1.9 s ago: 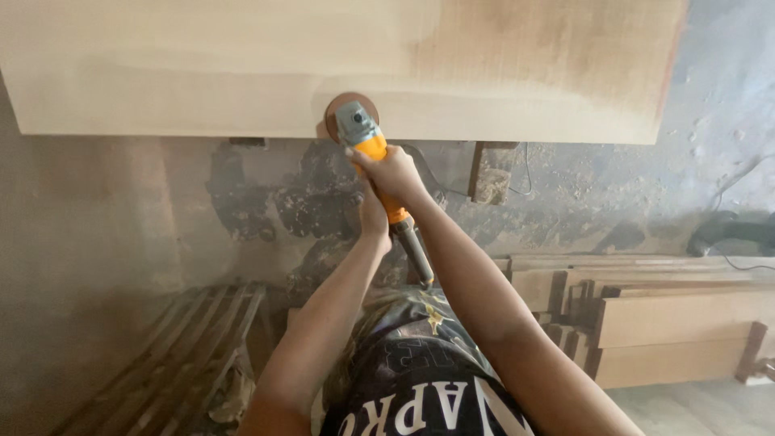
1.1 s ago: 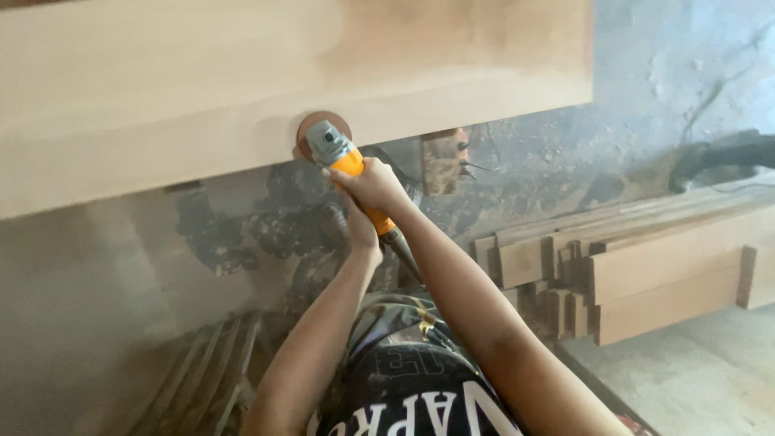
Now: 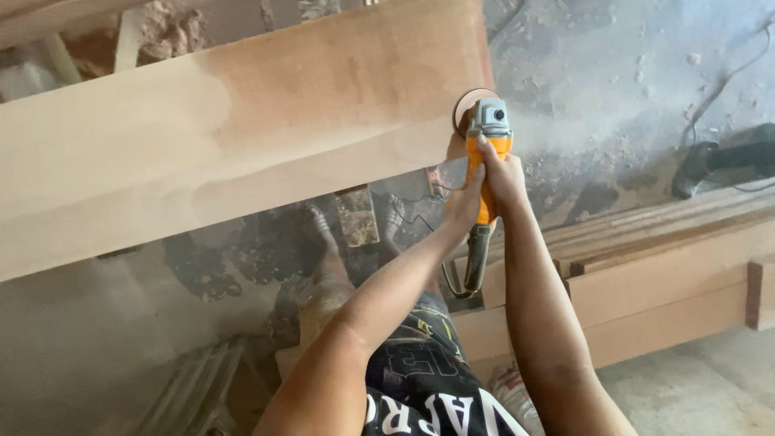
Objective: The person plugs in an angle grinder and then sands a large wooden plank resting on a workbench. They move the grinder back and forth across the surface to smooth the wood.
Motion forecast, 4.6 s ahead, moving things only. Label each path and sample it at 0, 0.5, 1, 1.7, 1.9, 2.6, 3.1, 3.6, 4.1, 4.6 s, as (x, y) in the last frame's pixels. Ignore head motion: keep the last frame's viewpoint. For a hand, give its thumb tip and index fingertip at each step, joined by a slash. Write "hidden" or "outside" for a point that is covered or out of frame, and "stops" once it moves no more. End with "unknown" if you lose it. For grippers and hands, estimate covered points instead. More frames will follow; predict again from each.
orange and grey angle grinder: (488, 151) (382, 163) (266, 201) (451, 156) (483, 150) (439, 149) (390, 152) (303, 162) (374, 181) (530, 155)
left hand: (478, 169)/(479, 182) (377, 182)/(393, 191) (267, 224)/(286, 208) (445, 174)/(458, 191) (474, 167)/(480, 189) (432, 164)/(432, 179) (384, 169)/(390, 184) (305, 187)/(322, 188) (372, 204)/(382, 194) (525, 170)/(514, 182)
right hand: (481, 141)/(474, 152) (361, 157)/(369, 172) (240, 212)/(281, 211) (441, 149)/(441, 163) (477, 139)/(469, 153) (429, 138)/(426, 150) (372, 145)/(376, 159) (272, 171)/(306, 180) (353, 189)/(379, 196) (523, 148)/(514, 160)

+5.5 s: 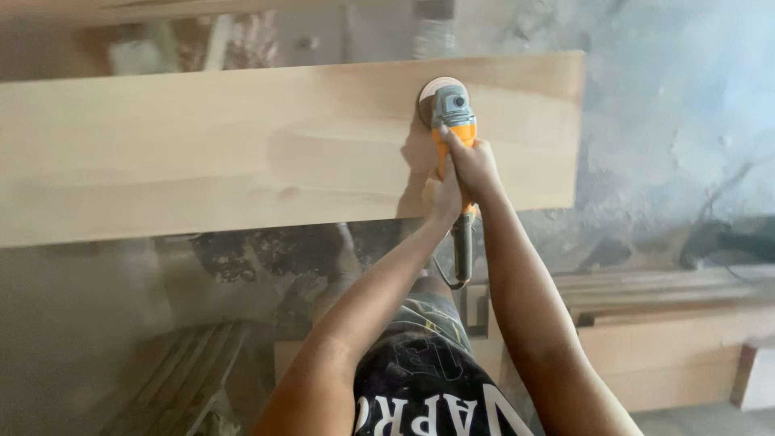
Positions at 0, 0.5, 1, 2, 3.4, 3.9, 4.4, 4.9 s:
orange and grey angle grinder: (455, 139) (333, 146) (412, 139) (567, 153) (328, 145) (452, 139) (596, 137) (579, 149)
left hand: (451, 156)/(449, 170) (341, 168)/(347, 160) (407, 165)/(413, 160) (559, 169)/(542, 185) (324, 175)/(338, 168) (437, 162)/(444, 156) (584, 152)/(563, 171) (570, 163)/(550, 176)
right hand: (446, 131)/(446, 150) (303, 148)/(330, 164) (393, 138)/(408, 158) (570, 141)/(554, 153) (299, 151)/(331, 165) (439, 133)/(444, 154) (598, 125)/(578, 141) (579, 136)/(563, 153)

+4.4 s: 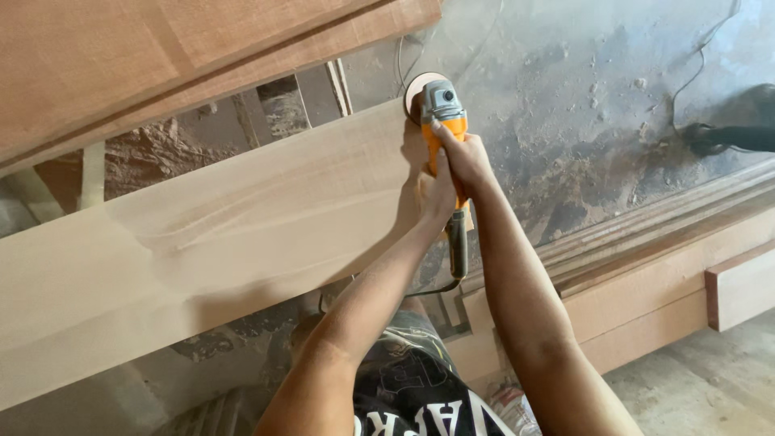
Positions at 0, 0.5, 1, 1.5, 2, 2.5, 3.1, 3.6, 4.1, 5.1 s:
orange and grey angle grinder: (447, 133) (439, 149) (373, 180) (265, 222) (216, 243) (348, 200) (426, 179) (379, 191) (267, 224) (242, 242)
left hand: (440, 152)/(440, 169) (434, 166)/(431, 178) (371, 195)/(379, 203) (273, 235)/(291, 234) (232, 267)/(246, 252) (352, 218)/(361, 212) (425, 196)/(418, 204) (374, 206)/(380, 214) (268, 241)/(287, 242) (247, 265)/(265, 248)
right hand: (437, 126)/(433, 143) (428, 140)/(428, 157) (358, 175)/(366, 190) (232, 229)/(255, 239) (176, 265)/(220, 263) (318, 209)/(334, 220) (417, 174)/(416, 188) (367, 185)/(370, 198) (240, 227)/(258, 238) (204, 265)/(243, 260)

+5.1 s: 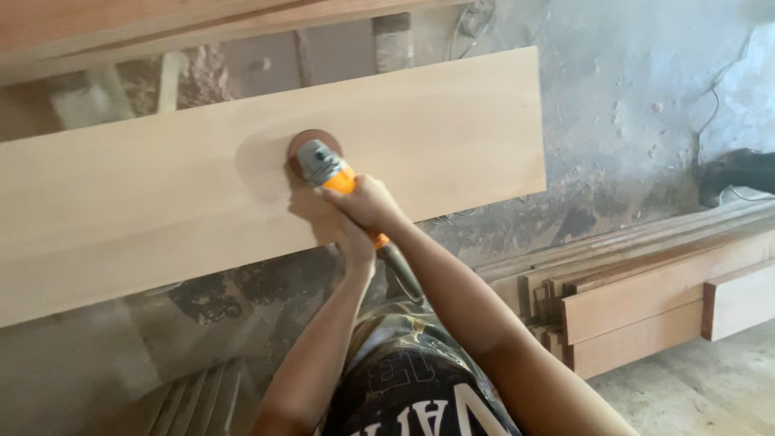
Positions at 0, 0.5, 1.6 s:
orange and grey angle grinder: (341, 183) (458, 152) (482, 125)
left hand: (337, 209)/(348, 197) (449, 174)/(455, 175) (470, 144)/(464, 154)
right hand: (320, 195)/(345, 200) (453, 149)/(455, 165) (477, 114)/(470, 135)

